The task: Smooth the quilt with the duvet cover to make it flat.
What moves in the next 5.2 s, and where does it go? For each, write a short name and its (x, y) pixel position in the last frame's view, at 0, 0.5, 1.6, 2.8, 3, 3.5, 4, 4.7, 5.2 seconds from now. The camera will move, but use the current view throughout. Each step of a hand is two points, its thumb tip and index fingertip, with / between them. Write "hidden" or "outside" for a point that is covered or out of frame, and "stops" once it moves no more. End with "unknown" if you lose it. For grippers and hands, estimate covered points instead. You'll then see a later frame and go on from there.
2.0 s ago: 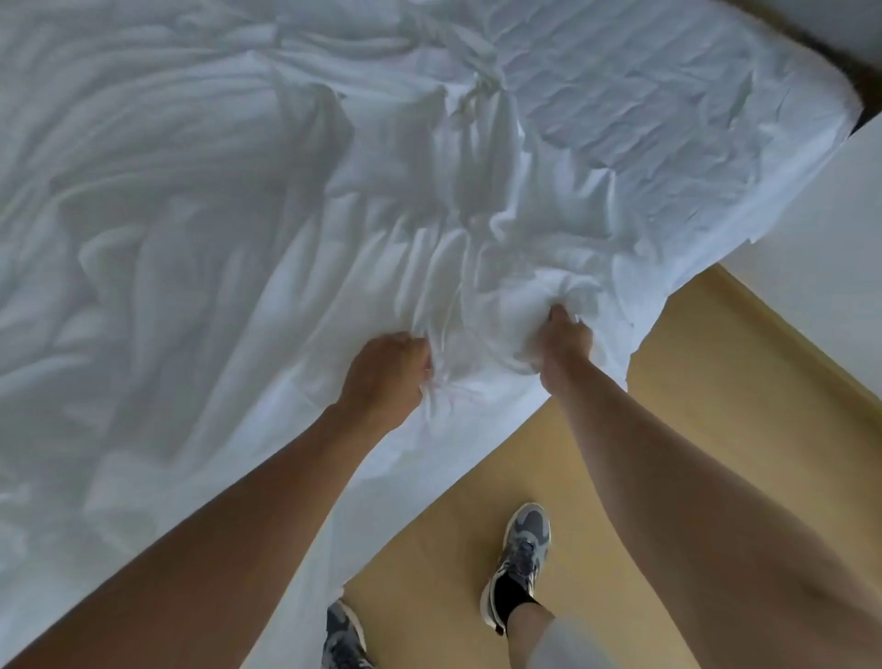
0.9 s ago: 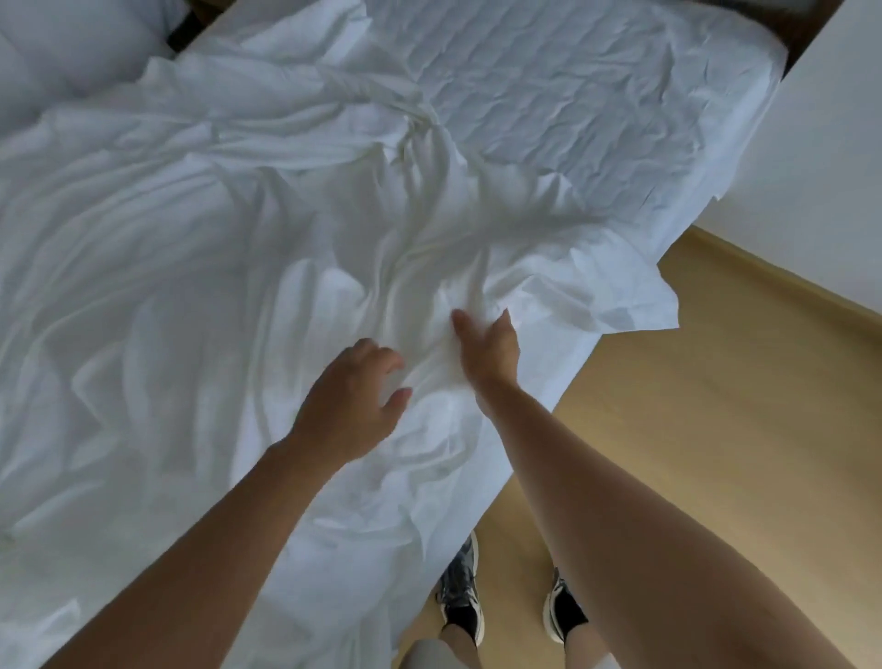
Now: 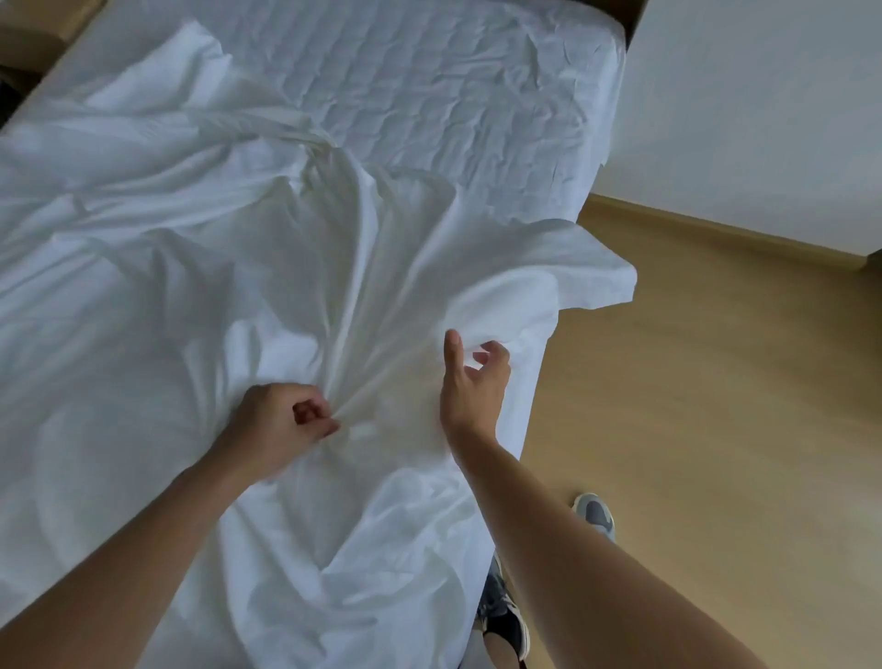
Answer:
white duvet cover with quilt partly inside: (207, 372) (247, 337) (227, 286) (299, 272) (299, 275) (301, 237) (326, 346) (192, 306) (236, 167)
left hand: (334, 432)/(323, 428) (417, 296)/(416, 268) (425, 232)/(425, 223) (409, 271)/(405, 279) (419, 275)/(412, 284) (459, 132)/(443, 148) (434, 252)/(424, 230) (373, 316)/(372, 300) (419, 71)/(419, 58)
right hand: (451, 331)/(475, 338) (439, 300)/(474, 307) (445, 337)/(432, 330) (498, 280)/(492, 274) (497, 292)/(496, 283) (536, 209)/(488, 221) (499, 308)/(496, 314) (417, 301)/(433, 289) (469, 59)/(491, 66)

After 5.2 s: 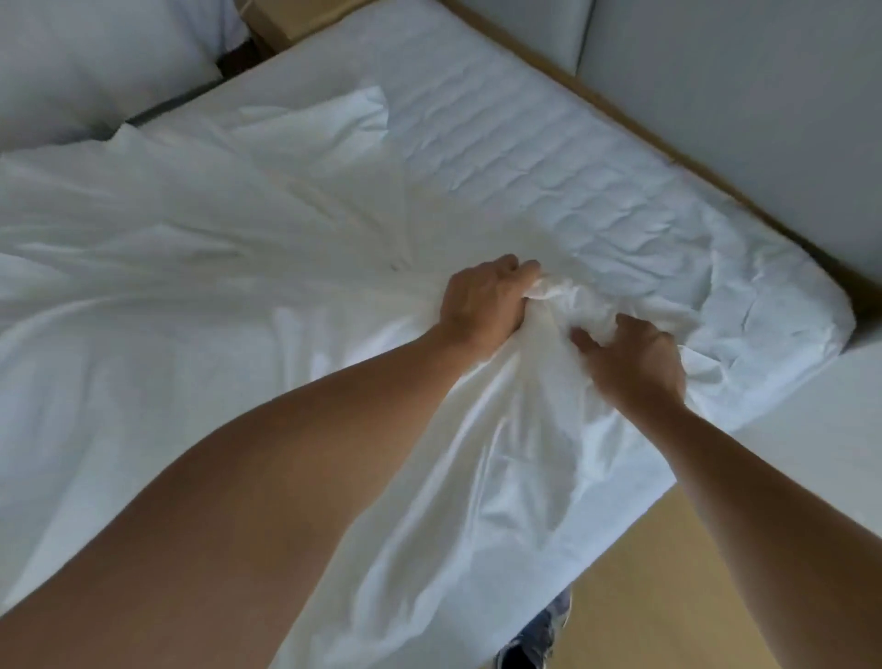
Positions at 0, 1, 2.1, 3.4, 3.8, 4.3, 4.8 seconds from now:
white duvet cover with quilt partly inside: (220, 338) (163, 379) (193, 328) (131, 452) (23, 610) outside outside
left hand: (507, 303)/(517, 289) (295, 396)/(298, 344) (358, 370)/(344, 291) outside outside outside outside
right hand: (576, 324)/(607, 334) (370, 427)/(418, 434) (382, 363)/(415, 328) outside outside outside outside

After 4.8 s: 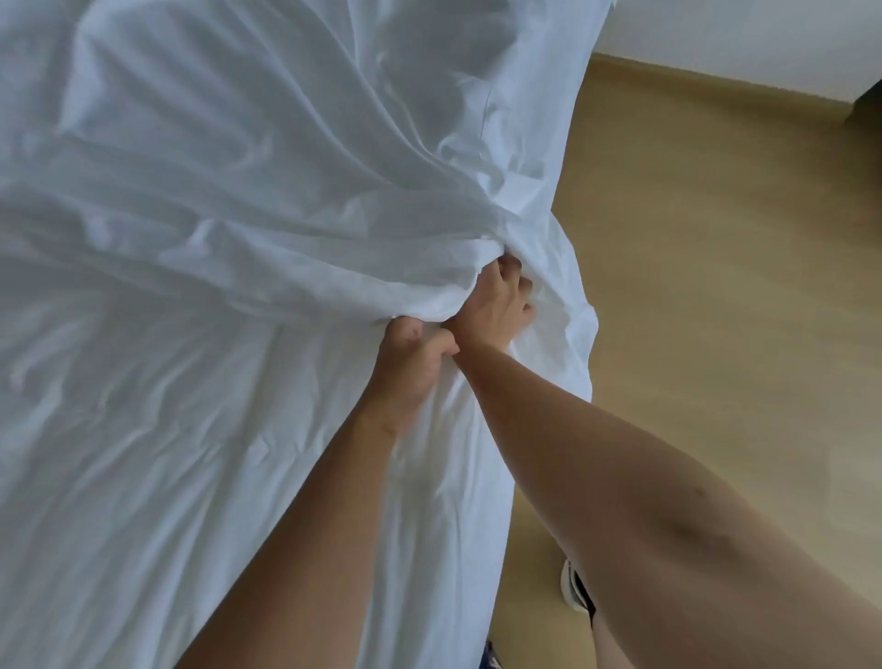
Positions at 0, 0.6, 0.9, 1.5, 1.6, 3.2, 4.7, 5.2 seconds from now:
white duvet cover with quilt partly inside: (303, 138) (348, 106) (368, 126) (331, 131) (325, 134) (343, 301) (327, 435) (321, 465)
left hand: (455, 347)/(460, 338) (506, 228)/(501, 218) (516, 281)/(504, 279) (555, 291)/(537, 250) (566, 279)/(551, 281) (494, 563)/(490, 574) outside outside
right hand: (452, 279)/(478, 259) (587, 334)/(574, 329) (617, 296)/(623, 274) (464, 205)/(479, 215) (454, 202)/(471, 215) (425, 219)/(458, 187) (413, 497)/(416, 490) (432, 475)/(429, 469)

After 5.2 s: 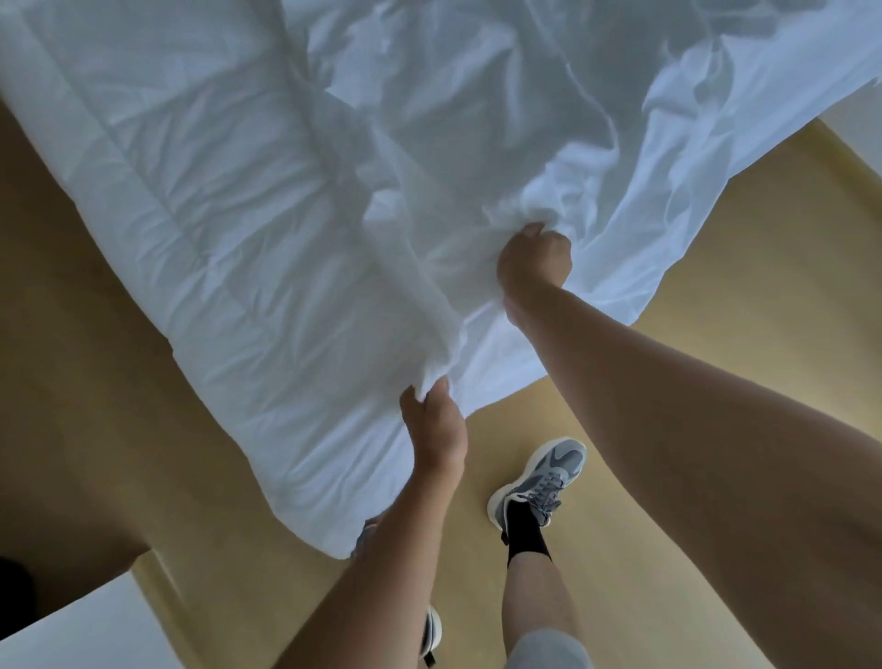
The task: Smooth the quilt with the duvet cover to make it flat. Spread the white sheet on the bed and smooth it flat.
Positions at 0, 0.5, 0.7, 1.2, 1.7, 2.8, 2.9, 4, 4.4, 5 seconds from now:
white duvet cover with quilt partly inside: (510, 124) (510, 139) (500, 116) (474, 114) (450, 117) (481, 110) (475, 108) (533, 16) stops
left hand: (444, 372)/(452, 388) (416, 400)/(399, 413) (422, 350)/(405, 363) (329, 334)/(333, 356) (300, 339)/(305, 359) (334, 318)/(355, 231) (322, 283)/(348, 200) outside unknown
right hand: (544, 228)/(530, 241) (512, 280)/(504, 309) (441, 380)/(422, 420) (451, 327)/(449, 358) (415, 366)/(423, 403) (328, 324)/(377, 236) (331, 322)/(365, 227) outside unknown

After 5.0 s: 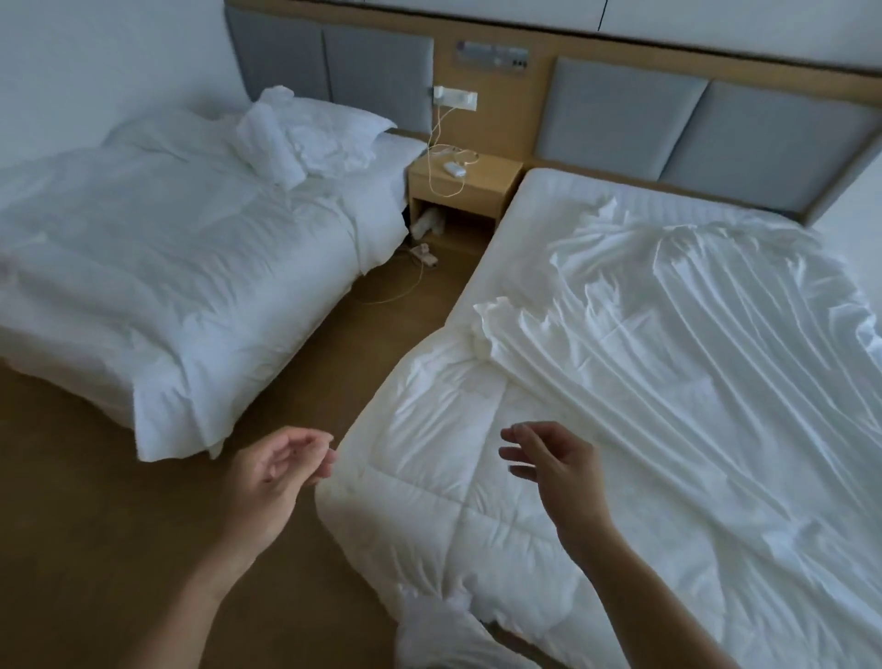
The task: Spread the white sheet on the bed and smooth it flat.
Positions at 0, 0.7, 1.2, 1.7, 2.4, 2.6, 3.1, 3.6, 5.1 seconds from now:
white duvet cover with quilt partly inside: (703, 359) (703, 359) (703, 359) (703, 359) (703, 359) (703, 359) (664, 351) (665, 348) (654, 356)
left hand: (326, 447)/(333, 445) (166, 247)/(174, 260) (234, 191)/(239, 200) (349, 152)/(353, 158) (489, 169)/(486, 173) (524, 189)/(522, 193) (559, 243)/(558, 243) (535, 254)/(535, 251) (591, 226)/(592, 222)
right hand: (523, 430)/(512, 434) (304, 254)/(295, 259) (304, 251)/(298, 252) (401, 194)/(397, 196) (483, 178)/(484, 174) (530, 193)/(539, 197) (550, 269)/(551, 263) (569, 234)/(586, 234) (565, 267)/(565, 265)

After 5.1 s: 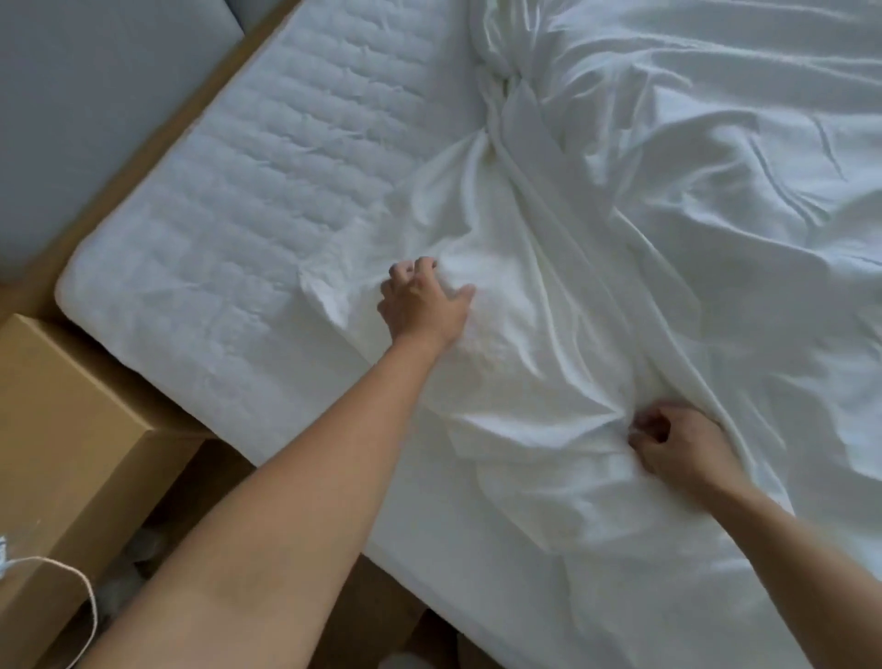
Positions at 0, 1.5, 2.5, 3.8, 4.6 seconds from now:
white duvet cover with quilt partly inside: (675, 262) (620, 278) (632, 284) (653, 251) (623, 235)
left hand: (469, 289)/(431, 271) (320, 229)/(305, 218) (439, 348)/(429, 334) (354, 186)/(346, 185) (263, 303)/(286, 309)
right hand: (632, 437)/(638, 442) (339, 322)/(347, 318) (518, 318)/(524, 326) (415, 178)/(417, 186) (399, 191)/(416, 203)

